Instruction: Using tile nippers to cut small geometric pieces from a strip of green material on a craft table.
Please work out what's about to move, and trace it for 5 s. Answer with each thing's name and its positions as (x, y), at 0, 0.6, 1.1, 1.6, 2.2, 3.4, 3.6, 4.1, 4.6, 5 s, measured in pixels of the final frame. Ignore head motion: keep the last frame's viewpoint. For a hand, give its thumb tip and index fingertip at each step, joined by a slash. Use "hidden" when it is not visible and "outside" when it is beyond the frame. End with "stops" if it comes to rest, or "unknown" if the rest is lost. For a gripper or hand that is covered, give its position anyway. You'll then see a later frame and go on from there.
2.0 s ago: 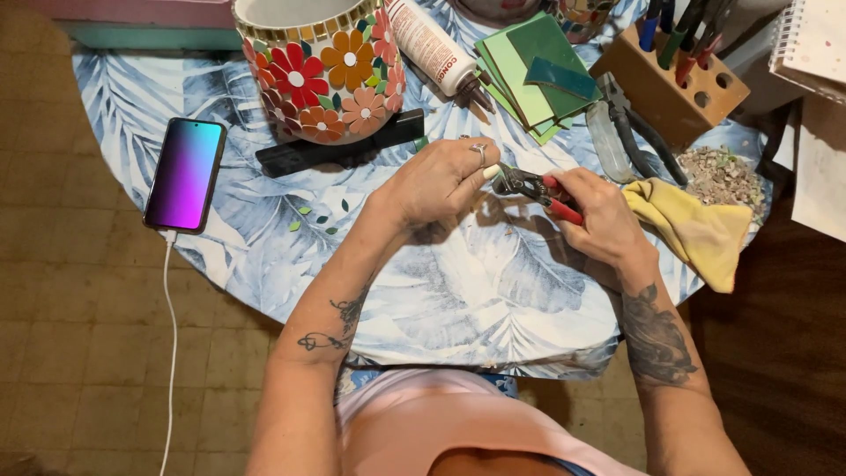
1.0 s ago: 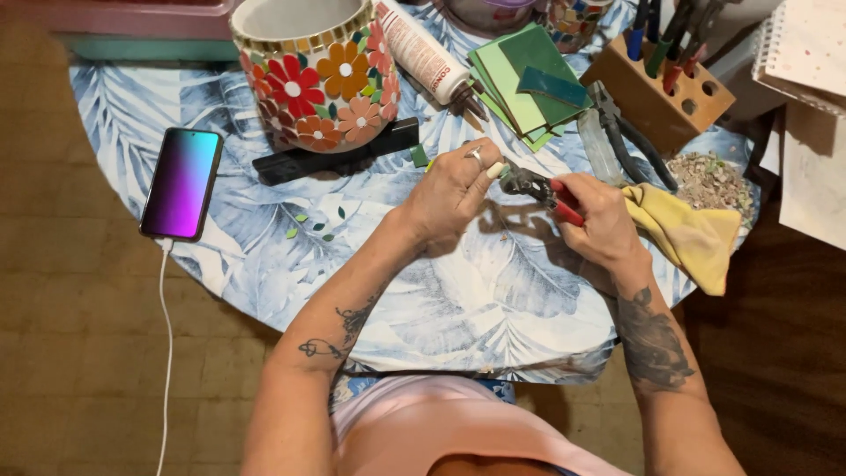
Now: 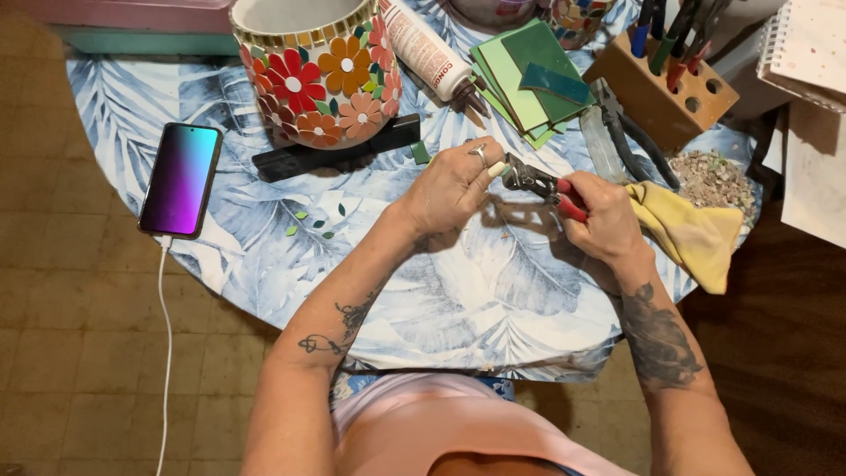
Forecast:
red-handled tile nippers: (547, 189) (545, 186) (531, 198) (530, 197) (529, 198) (536, 189) stops
left hand: (499, 163)/(494, 178) (489, 166)/(478, 176) (479, 164)/(475, 175) (481, 162)/(475, 178) (483, 166)/(483, 179) (494, 162)/(494, 172) (496, 160)/(497, 170) (499, 160)/(496, 175) (501, 162)/(500, 176) (493, 157)/(493, 174)
right hand: (562, 207)/(559, 191) (559, 212)/(555, 177) (548, 225)/(536, 185) (547, 225)/(535, 183) (547, 228)/(533, 182) (553, 217)/(545, 183) (552, 217)/(547, 179) (557, 217)/(549, 183) (561, 214)/(552, 187) (550, 210)/(547, 184)

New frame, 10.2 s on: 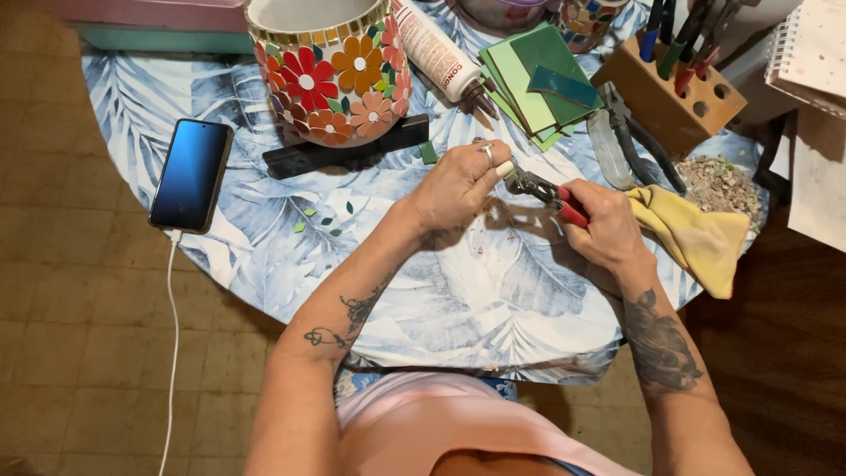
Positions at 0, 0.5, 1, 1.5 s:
left hand: (501, 166)/(512, 177) (497, 168)/(501, 179) (500, 168)/(501, 179) (504, 169)/(489, 180)
right hand: (563, 217)/(557, 197) (560, 221)/(551, 185) stops

